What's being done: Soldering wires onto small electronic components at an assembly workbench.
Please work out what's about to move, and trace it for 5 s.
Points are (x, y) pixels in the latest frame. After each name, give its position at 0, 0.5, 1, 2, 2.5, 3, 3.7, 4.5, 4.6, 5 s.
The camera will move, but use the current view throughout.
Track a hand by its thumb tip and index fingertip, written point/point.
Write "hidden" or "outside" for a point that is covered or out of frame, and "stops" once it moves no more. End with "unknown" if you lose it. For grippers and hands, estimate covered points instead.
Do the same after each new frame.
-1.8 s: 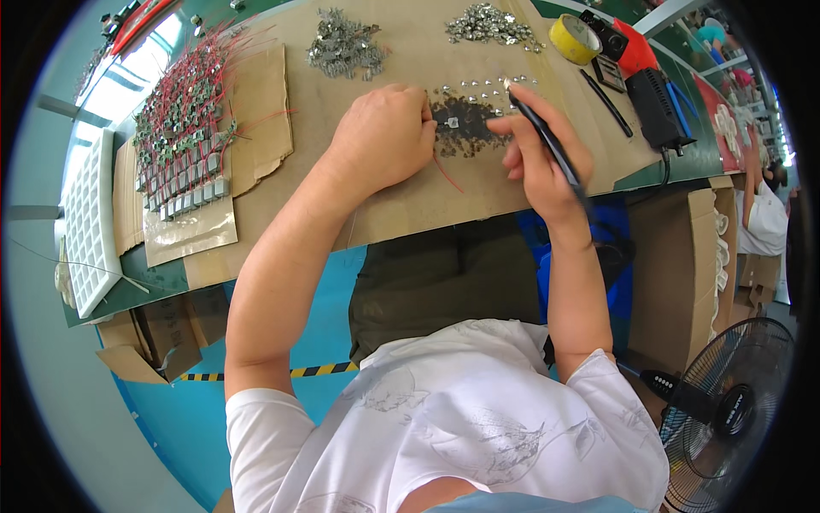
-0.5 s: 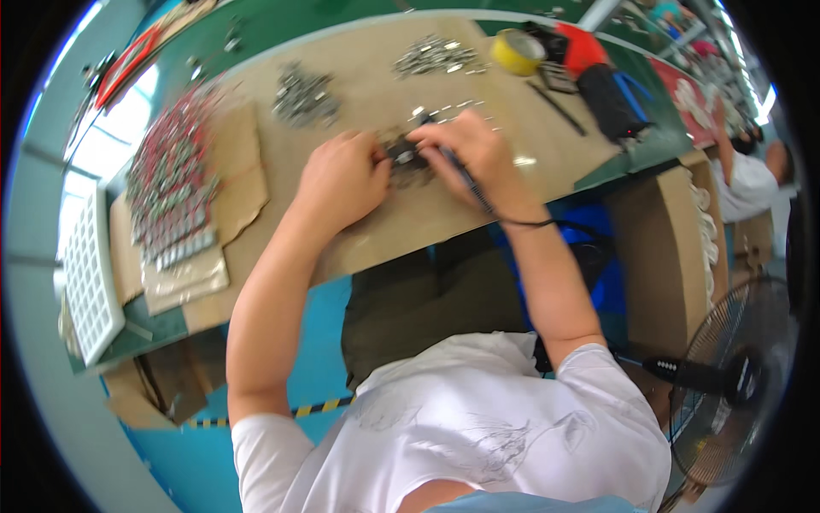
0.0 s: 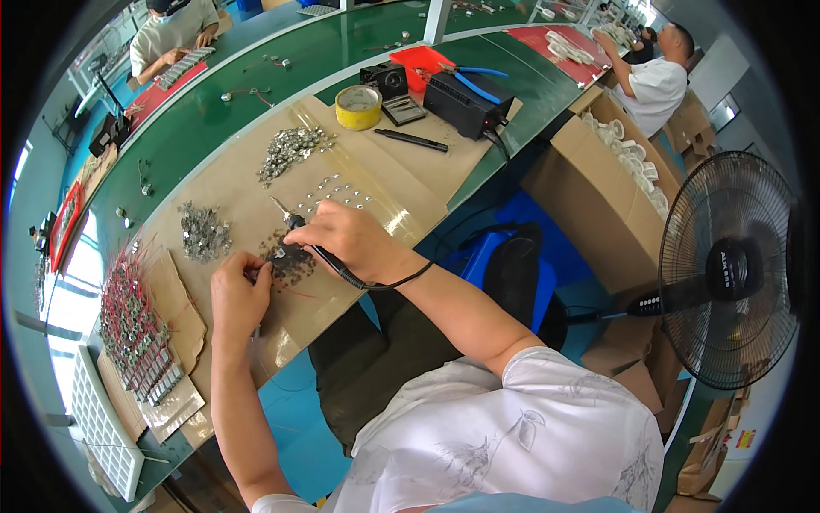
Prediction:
black soldering iron: (320, 251) (319, 255) (328, 244) (321, 248) (325, 245) (325, 244) (373, 237) (367, 240) stops
small motor with green circuit board and red wires: (266, 285) (262, 292) (255, 299) (255, 299) hidden hidden hidden hidden hidden hidden
left hand: (265, 268)/(258, 270) (258, 268)/(246, 271) (244, 226)/(237, 224) (260, 248)/(256, 251) (282, 256)/(280, 258) (284, 260)/(280, 264) (284, 257)/(280, 259) stops
right hand: (312, 245)/(293, 239) (311, 250)/(291, 243) (312, 241)/(295, 235) (311, 250)/(296, 237) (310, 249)/(295, 237) (309, 249)/(294, 234) (352, 237)/(348, 231) (347, 242)/(343, 235) unknown

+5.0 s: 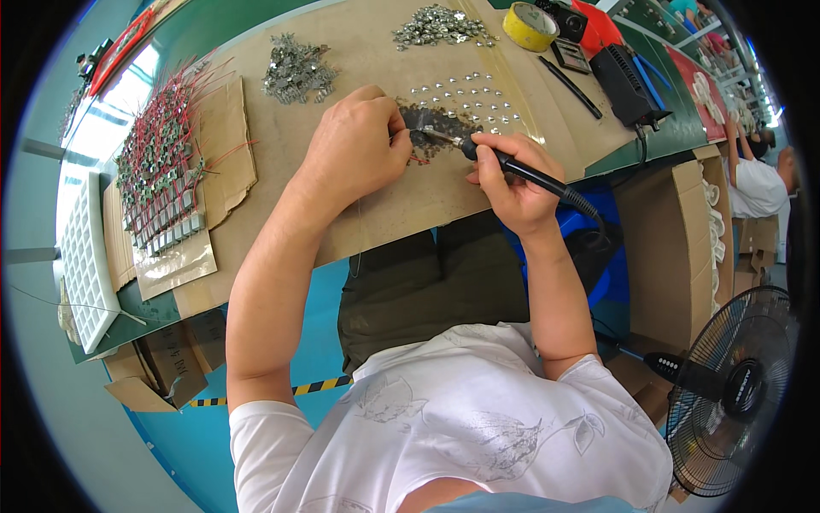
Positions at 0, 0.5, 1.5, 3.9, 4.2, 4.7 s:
black soldering iron: (505, 160) (509, 158) (506, 156) (508, 157) (517, 146) (387, 49)
left hand: (399, 133)/(391, 129) (398, 133)/(390, 129) (394, 156)/(396, 149) (406, 131)/(399, 128) stops
right hand: (479, 151)/(480, 140) (481, 150)/(480, 140) (482, 143)/(483, 131) (485, 148)/(483, 138) (497, 138)/(493, 121) (362, 54)/(341, 34)

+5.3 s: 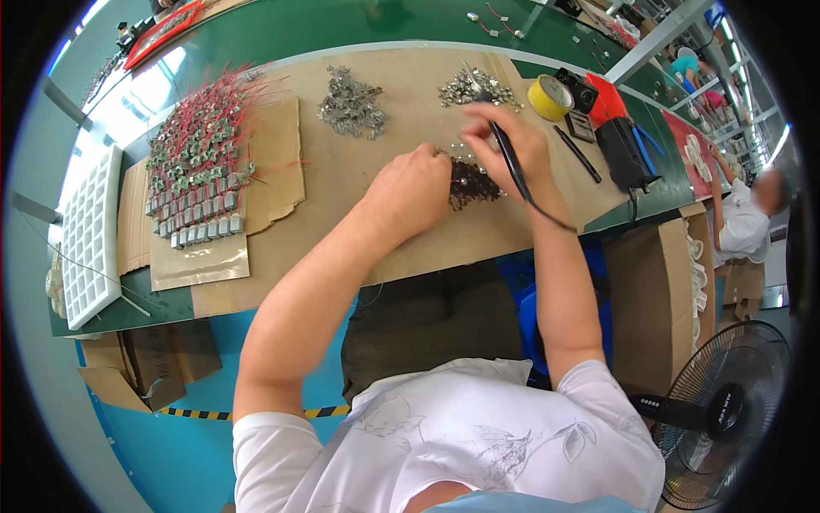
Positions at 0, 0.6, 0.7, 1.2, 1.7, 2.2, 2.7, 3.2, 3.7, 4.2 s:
black soldering iron: (504, 144) (505, 201) (501, 200) (498, 193) (489, 194) (490, 199) (473, 201) (477, 199) (489, 191) (482, 189)
small motor with green circuit board and red wires: hidden (367, 176) (366, 176) (366, 6) (379, 6) (379, 6) (379, 6) (379, 6) hidden hidden
small motor with green circuit board and red wires: hidden hidden hidden hidden hidden (161, 221) (156, 231) (218, 186) (430, 218) (429, 219)
left hand: (442, 182)/(437, 178) (389, 184)/(374, 176) (379, 200)/(363, 192) (379, 4)/(364, 7) (322, 186)/(312, 176) (164, 220)/(159, 229) (149, 220)/(143, 225) (199, 198)/(196, 177) (369, 225)/(376, 204) (421, 129)/(411, 130)
right hand: (472, 138)/(468, 111) (490, 201)/(488, 182) (485, 199)/(483, 179) (479, 189)/(482, 173) (472, 190)/(466, 174) (474, 195)/(468, 178) (465, 197)/(460, 179) (465, 196)/(464, 179) (473, 193)/(466, 172) (463, 189)/(456, 169)

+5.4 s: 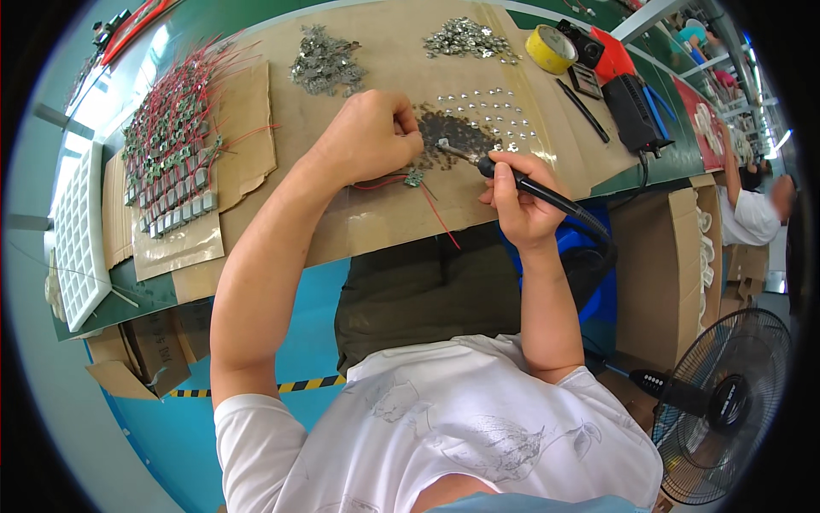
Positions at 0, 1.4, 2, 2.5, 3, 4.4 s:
black soldering iron: (519, 181) (516, 180) (506, 178) (465, 186) (474, 171) (517, 175)
small motor with green circuit board and red wires: (413, 178) (413, 178) (413, 178) (423, 174) (436, 164) (424, 170)
left hand: (411, 137)/(403, 134) (416, 141)/(407, 140) (399, 127)/(409, 128) (406, 175)/(405, 162) (420, 165)/(414, 160) (411, 143)/(408, 144)
right hand: (496, 166)/(495, 157) (493, 166)/(493, 158) (474, 165)/(483, 140) (428, 188)/(438, 153) (445, 165)/(451, 137) (495, 165)/(492, 155)

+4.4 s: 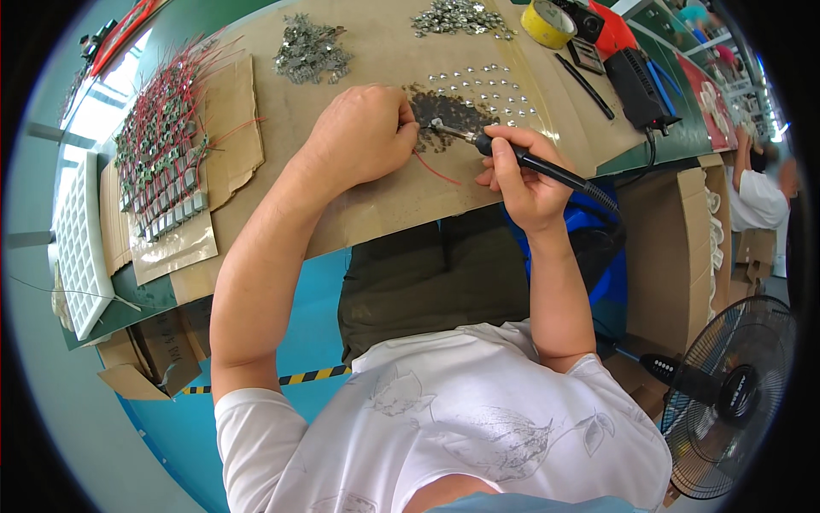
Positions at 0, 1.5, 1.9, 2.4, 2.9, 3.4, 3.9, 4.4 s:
black soldering iron: (516, 155) (463, 130) (470, 139) (482, 135) (495, 134) (538, 161) stops
small motor with green circuit board and red wires: (418, 154) (407, 151) (400, 143) (415, 152) (389, 137) hidden hidden hidden
left hand: (404, 126)/(400, 127) (398, 131)/(389, 127) (397, 129)/(387, 125) (406, 127)/(397, 121) (389, 93)/(377, 80) (422, 109)/(415, 104) (429, 119)/(420, 117) unknown
right hand: (493, 145)/(489, 134) (463, 129)/(443, 105) (468, 131)/(452, 111) (467, 127)/(455, 105) (472, 120)/(472, 96) (516, 144)/(516, 136) (509, 143)/(508, 139) (510, 142)/(508, 138)

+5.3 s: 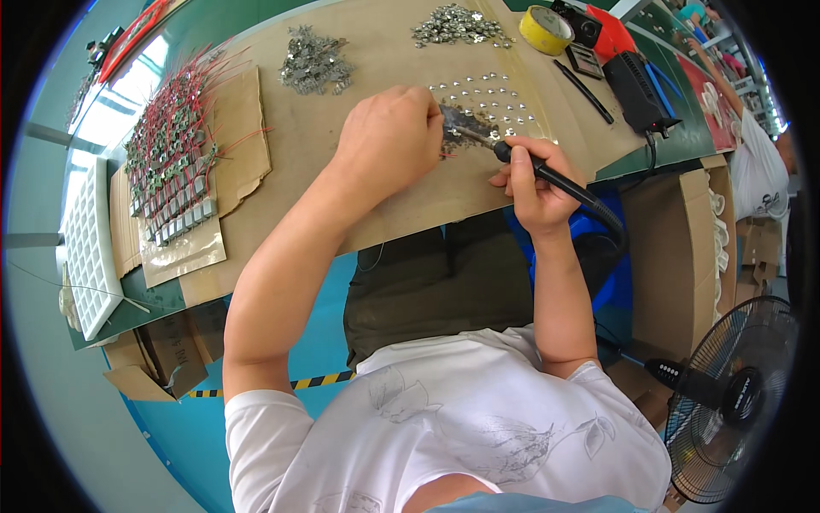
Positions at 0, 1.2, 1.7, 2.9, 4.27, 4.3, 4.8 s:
black soldering iron: (536, 167) (529, 162) (529, 170) (529, 162) (535, 162) (538, 160) (406, 39)
left hand: (432, 122)/(425, 118) (428, 126)/(424, 121) (433, 131)/(428, 127) (431, 131)/(428, 126) (434, 130)/(430, 127) (434, 130)/(429, 128) (436, 138)/(431, 136)
right hand: (510, 151)/(509, 144) (507, 146)/(506, 141) (505, 152)/(504, 147) (507, 147)/(506, 143) (513, 145)/(510, 139) (514, 143)/(512, 137) (375, 49)/(360, 29)

